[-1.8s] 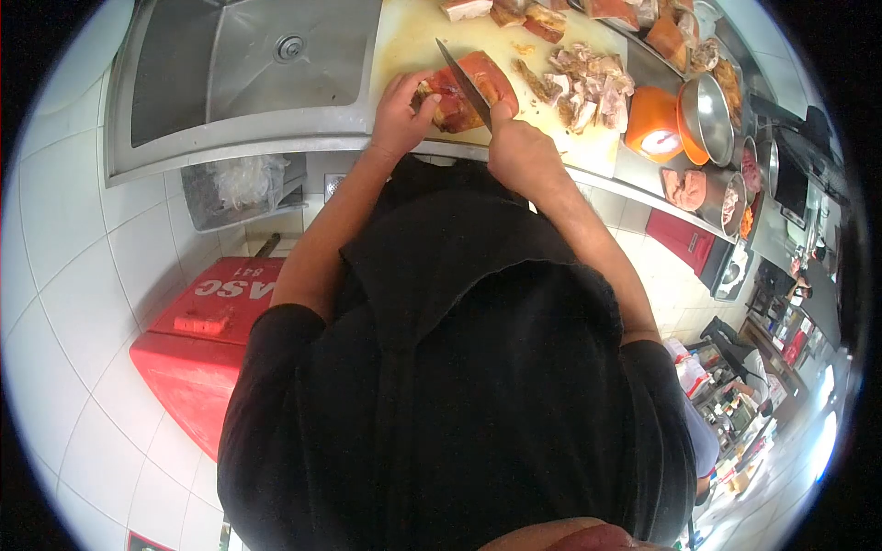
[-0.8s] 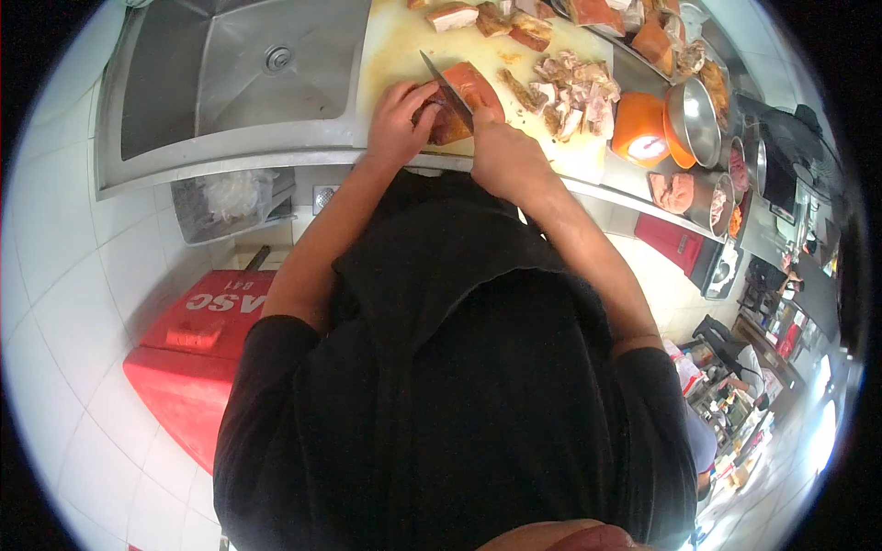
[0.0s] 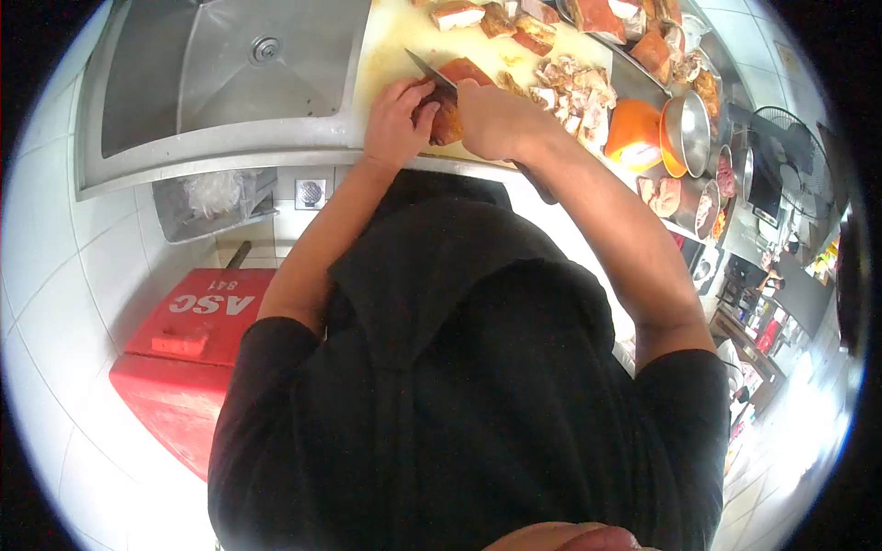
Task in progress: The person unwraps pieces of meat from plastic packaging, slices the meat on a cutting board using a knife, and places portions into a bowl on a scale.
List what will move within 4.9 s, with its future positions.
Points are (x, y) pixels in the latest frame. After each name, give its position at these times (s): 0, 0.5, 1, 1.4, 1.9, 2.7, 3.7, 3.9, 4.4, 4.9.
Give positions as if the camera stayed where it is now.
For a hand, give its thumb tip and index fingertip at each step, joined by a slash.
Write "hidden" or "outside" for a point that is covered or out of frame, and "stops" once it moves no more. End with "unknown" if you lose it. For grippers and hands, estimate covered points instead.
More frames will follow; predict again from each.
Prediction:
large kitchen knife: (452, 90) (449, 87) (459, 102) (454, 99) (475, 127) (559, 148) (615, 208) (628, 224) (632, 225) (633, 240)
large skin-on pork chunk: (458, 94) (460, 97) (465, 101) (472, 101) (479, 106) (507, 108) (531, 119) (536, 117) (725, 115) (719, 150)
left hand: (433, 103)/(432, 86) (441, 108)/(439, 88) (438, 109)/(438, 91) (441, 112)/(439, 97) (451, 126)/(441, 90) (475, 133)/(504, 94) (524, 139)/(539, 96) (555, 116)/(544, 82) (732, 123)/(744, 90) (714, 161)/(732, 138)
right hand: (462, 125)/(479, 118) (480, 120)/(477, 105) (496, 148)/(494, 120) (481, 151)/(485, 126) (505, 173)/(504, 149) (578, 187)/(577, 174) (613, 234)/(614, 220) (623, 248)/(624, 240) (626, 255)/(627, 245) (625, 262)/(626, 258)

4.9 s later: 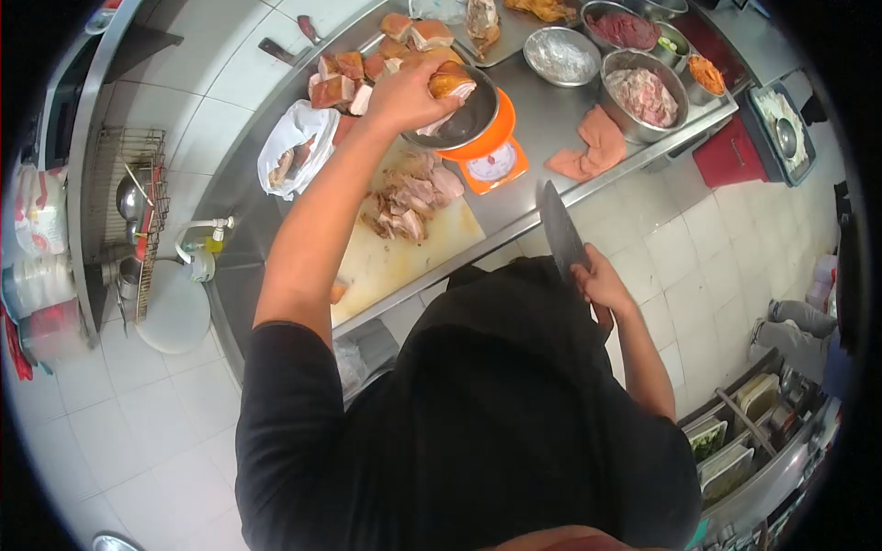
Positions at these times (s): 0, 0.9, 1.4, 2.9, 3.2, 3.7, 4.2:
large kitchen knife: (564, 237) (563, 242) (561, 239) (354, 263) (352, 264) (340, 263) (341, 261)
large skin-on pork chunk: (449, 85) (467, 108) (464, 105) (351, 271) (346, 272) (348, 264) (351, 266)
left hand: (458, 100)/(445, 55) (478, 119)/(452, 74) (474, 118)/(451, 72) (344, 277)/(329, 263) (340, 277)/(330, 265) (358, 271)/(342, 258) (359, 270)/(344, 261)
right hand: (572, 268)/(577, 261) (571, 266)/(578, 263) (572, 265)/(578, 261) (381, 275)/(353, 250) (379, 273)/(349, 254) (365, 267)/(336, 251) (361, 263)/(339, 248)

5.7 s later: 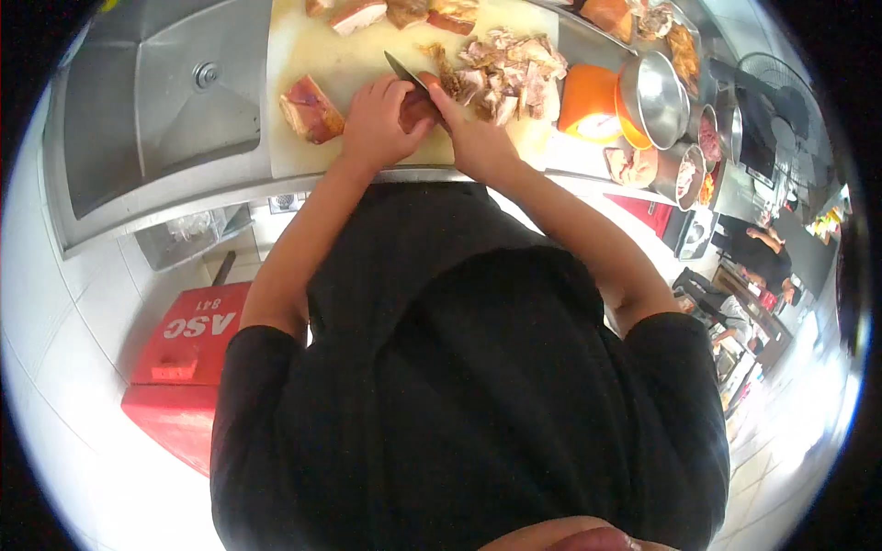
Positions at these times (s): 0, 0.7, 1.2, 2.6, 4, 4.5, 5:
large kitchen knife: (425, 91) (455, 130) (571, 197) (592, 236) (627, 240) (539, 146) (517, 129)
large skin-on pork chunk: (419, 106) (400, 116) (589, 88) (655, 113) hidden hidden hidden
thin pork offcut: hidden (431, 92) (431, 92) (431, 92) (431, 92) (433, 104) outside
left hand: (427, 118)/(411, 88) (407, 137)/(391, 85) (596, 109)/(599, 40) (653, 127)/(676, 92) (489, 55)/(487, 34) (421, 114)/(423, 100) outside
right hand: (459, 142)/(431, 87) (485, 177)/(461, 121) (566, 232)/(589, 192) (585, 247)/(606, 238) (612, 249)/(638, 248) (531, 190)/(562, 152) (509, 172)/(537, 133)

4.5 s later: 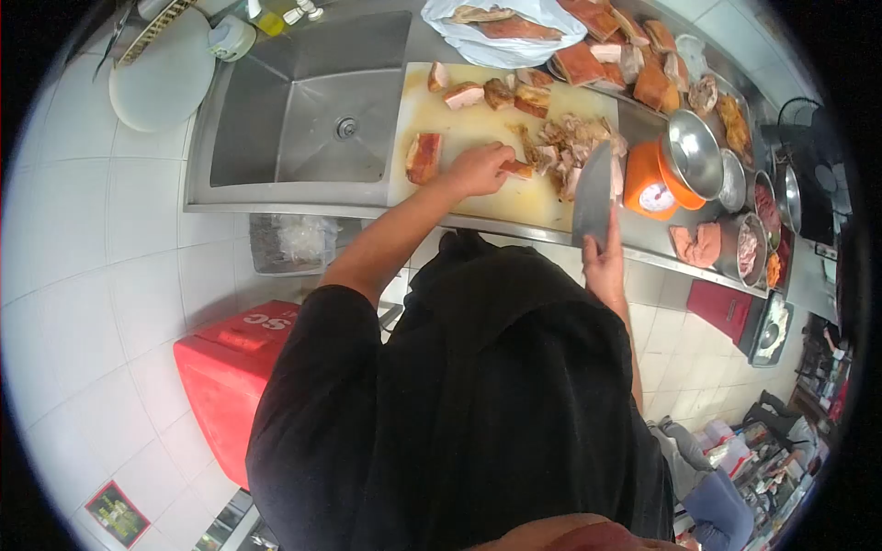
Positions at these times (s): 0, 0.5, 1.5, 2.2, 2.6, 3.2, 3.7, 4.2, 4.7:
large kitchen knife: (594, 200) (578, 188) (569, 183) (574, 194) (557, 174) (533, 186) (493, 187) (490, 175) (474, 168)
small reddish pork chunk: (423, 157) (423, 157) (423, 157) (423, 157) (423, 157) (423, 157) (427, 163) (444, 171) (449, 164)
thin pork offcut: (517, 169) (490, 69) hidden (486, 66) (486, 66) (486, 66) (486, 66) (486, 66) hidden
left hand: (506, 173)/(507, 162) (491, 77)/(479, 63) (519, 85)/(524, 76) (518, 95)/(519, 84) (517, 98)/(520, 90) (532, 104)/(536, 93) (416, 153)/(412, 146) (425, 180)/(411, 170) (451, 166)/(449, 155)
right hand: (589, 239)/(613, 204) (572, 224)/(595, 192) (577, 217)/(590, 180) (581, 231)/(593, 193) (568, 210)/(571, 170) (550, 209)/(551, 177) (519, 213)/(507, 173) (510, 208)/(508, 168) (501, 203)/(491, 160)

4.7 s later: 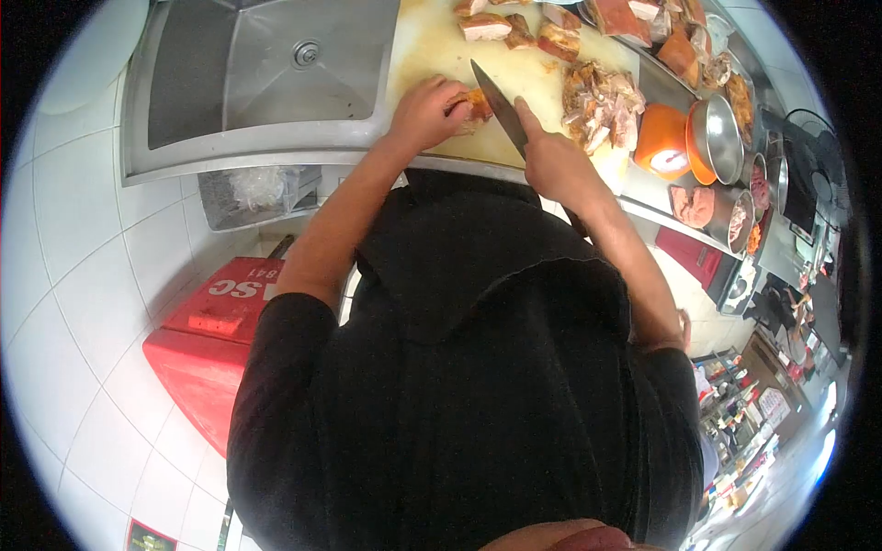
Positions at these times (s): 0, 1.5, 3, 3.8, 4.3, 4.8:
large kitchen knife: (506, 114) (496, 109) (508, 116) (510, 129) (504, 117) (618, 124)
left hand: (469, 107)/(467, 93) (470, 108)/(475, 97) (477, 115)/(458, 94) (481, 116)/(467, 96) (477, 112)/(463, 92) (491, 121)/(472, 84)
right hand: (538, 160)/(526, 107) (517, 151)/(513, 103) (532, 147)/(534, 135) (534, 170)/(536, 152) (520, 155)/(525, 144) (615, 159)/(624, 152)

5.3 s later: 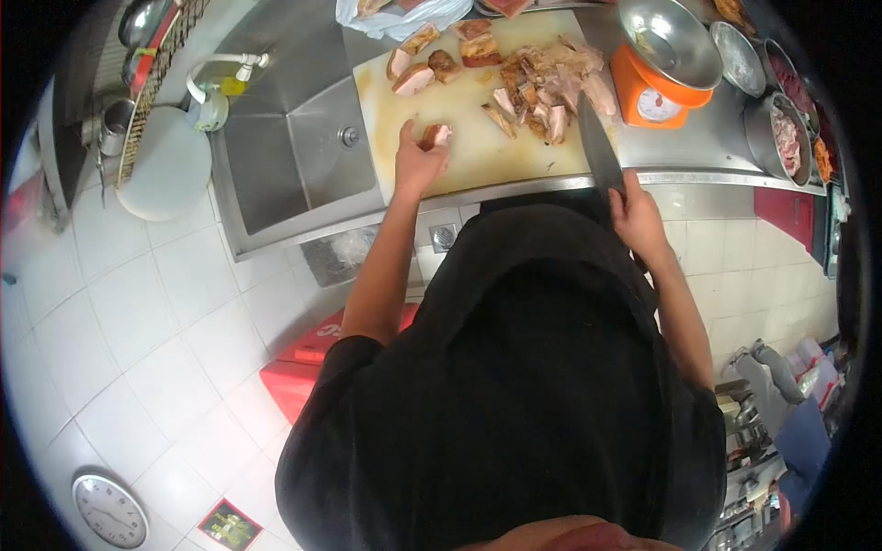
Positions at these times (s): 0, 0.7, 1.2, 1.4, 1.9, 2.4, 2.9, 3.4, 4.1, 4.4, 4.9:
large kitchen knife: (599, 154) (641, 152) (657, 163) (656, 164) (624, 160) (547, 148) (553, 165) (560, 170) (547, 151) (544, 148) (538, 145)
small reddish pork chunk: (436, 138) (478, 22) outside outside stops
white plastic bag: (400, 12) (400, 12) (400, 12) (400, 12) (400, 12) outside outside outside stops
left hand: (442, 148)/(414, 125) (500, 10)/outside outside outside (395, 13)/(394, 4) outside outside outside outside stops
right hand: (613, 192)/(622, 181) (660, 189)/(667, 179) (673, 202)/(679, 194) (672, 203)/(679, 196) (642, 195)/(648, 184) (562, 188)/(572, 183) (557, 206)/(568, 201) (563, 209)/(572, 207) (552, 187)/(562, 186) (547, 184)/(556, 184) (542, 179)/(550, 172)

